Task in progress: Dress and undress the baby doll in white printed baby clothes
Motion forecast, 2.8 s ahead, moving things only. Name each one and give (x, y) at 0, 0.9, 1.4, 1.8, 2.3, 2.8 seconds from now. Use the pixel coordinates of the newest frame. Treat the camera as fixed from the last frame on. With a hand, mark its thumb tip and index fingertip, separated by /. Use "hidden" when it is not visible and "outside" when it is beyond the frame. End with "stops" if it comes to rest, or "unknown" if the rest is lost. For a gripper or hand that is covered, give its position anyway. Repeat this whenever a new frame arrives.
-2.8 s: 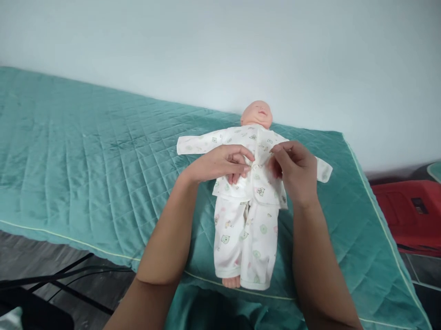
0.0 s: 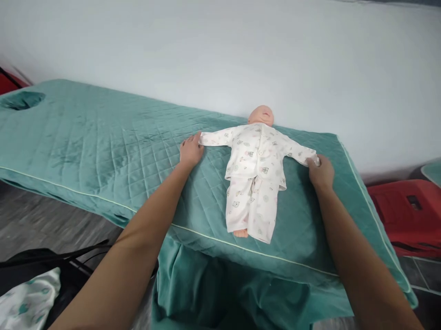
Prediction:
left hand: (200, 146)/(200, 132) (196, 154)/(198, 141) (230, 232)/(233, 223) (230, 231)/(234, 227) (222, 233)/(224, 232) (249, 237)/(255, 227)

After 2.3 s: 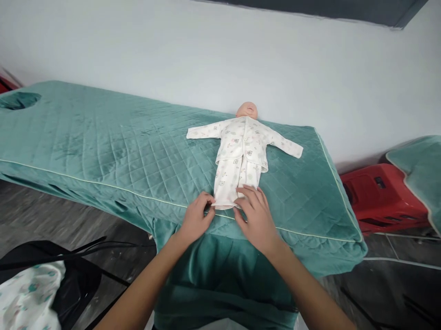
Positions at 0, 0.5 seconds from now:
left hand: (213, 206)/(215, 205) (235, 205)/(239, 196)
right hand: (239, 209)/(233, 205) (252, 208)/(249, 205)

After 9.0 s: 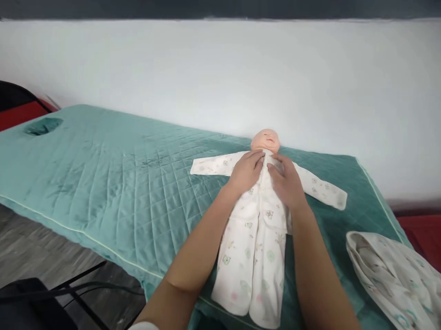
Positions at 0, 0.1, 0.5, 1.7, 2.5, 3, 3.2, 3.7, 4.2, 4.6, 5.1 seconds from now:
left hand: (263, 159)/(269, 155) (261, 160)/(267, 156) (261, 160)/(271, 156) (268, 177)/(273, 170) (263, 189)/(264, 190) (262, 197)/(266, 190) (262, 197)/(265, 191) (262, 196)/(265, 191) (264, 193)/(262, 194) (263, 193)/(260, 194) (264, 197)/(263, 189)
right hand: (269, 166)/(269, 159) (269, 167)/(269, 160) (267, 166)/(264, 158) (269, 182)/(271, 174) (267, 191)/(272, 188) (264, 192)/(270, 185) (263, 192)/(270, 186) (264, 193)/(273, 168) (262, 193)/(272, 167) (261, 192)/(271, 167) (266, 191)/(272, 168)

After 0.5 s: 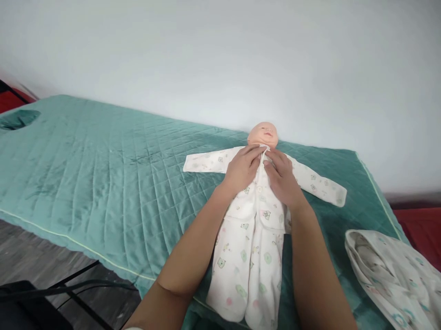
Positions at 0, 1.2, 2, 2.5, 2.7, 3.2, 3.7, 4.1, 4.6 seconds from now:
left hand: (259, 155)/(270, 151) (266, 173)/(272, 166) (261, 188)/(262, 188) (260, 196)/(265, 188) (260, 196)/(263, 189) (260, 194)/(263, 189) (262, 192)/(259, 192) (261, 192)/(258, 193) (261, 196)/(261, 187)
right hand: (266, 162)/(262, 153) (268, 179)/(270, 170) (265, 189)/(271, 186) (262, 190)/(268, 183) (261, 190)/(268, 183) (262, 191)/(272, 164) (259, 191)/(270, 162) (259, 190)/(269, 163) (264, 189)/(271, 164)

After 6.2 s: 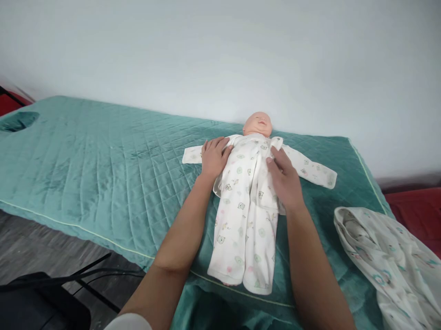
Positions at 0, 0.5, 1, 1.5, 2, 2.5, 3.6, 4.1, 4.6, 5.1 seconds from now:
baby doll: (257, 126) (257, 126) (257, 126) (253, 127) (253, 128) (274, 127) (254, 128) (257, 127) (259, 128) (253, 125)
white printed baby shirt: (274, 165) (284, 176) (288, 178) (219, 170) (218, 172) (225, 172) (222, 174) (290, 181) (291, 185) (289, 180)
left hand: (231, 147)/(230, 140) (227, 145)/(227, 141) (213, 143)/(215, 141) (218, 143)/(218, 142) (215, 144)/(218, 143) (206, 145)/(211, 141) (215, 153)/(214, 145) (233, 150)/(244, 143) (291, 158)/(292, 153) (280, 157)/(285, 153)
right hand: (270, 159)/(272, 148) (282, 163)/(278, 149) (299, 154)/(291, 151) (231, 147)/(227, 145) (220, 151)/(223, 147) (235, 145)/(240, 139) (280, 141)/(277, 137) (302, 156)/(297, 152) (300, 155)/(295, 154) (305, 155)/(300, 156)

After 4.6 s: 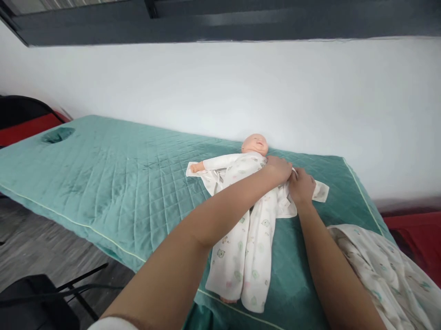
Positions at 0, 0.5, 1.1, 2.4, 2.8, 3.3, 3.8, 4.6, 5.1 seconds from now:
baby doll: (255, 147) (249, 144) stops
white printed baby shirt: (285, 200) (283, 195) (286, 194) (275, 192) stops
white printed baby pants: (245, 233) (245, 233) (245, 233) (245, 233) (245, 233) (241, 213) (238, 213) (237, 225) (238, 228)
left hand: (284, 174)/(286, 169) (275, 173)/(280, 170) (276, 168)/(282, 162) (270, 165)/(273, 156) (222, 173)/(228, 174) (235, 154)/(236, 153) (248, 164)/(248, 153) (248, 167)/(238, 177) (231, 176)/(220, 190)
right hand: (293, 172)/(290, 171) (298, 172)/(295, 172) (300, 172)/(297, 171) (305, 170)/(301, 167) (265, 177)/(270, 190) (272, 172)/(274, 173) (253, 178)/(264, 158) (250, 179)/(258, 184) (257, 178)/(268, 195)

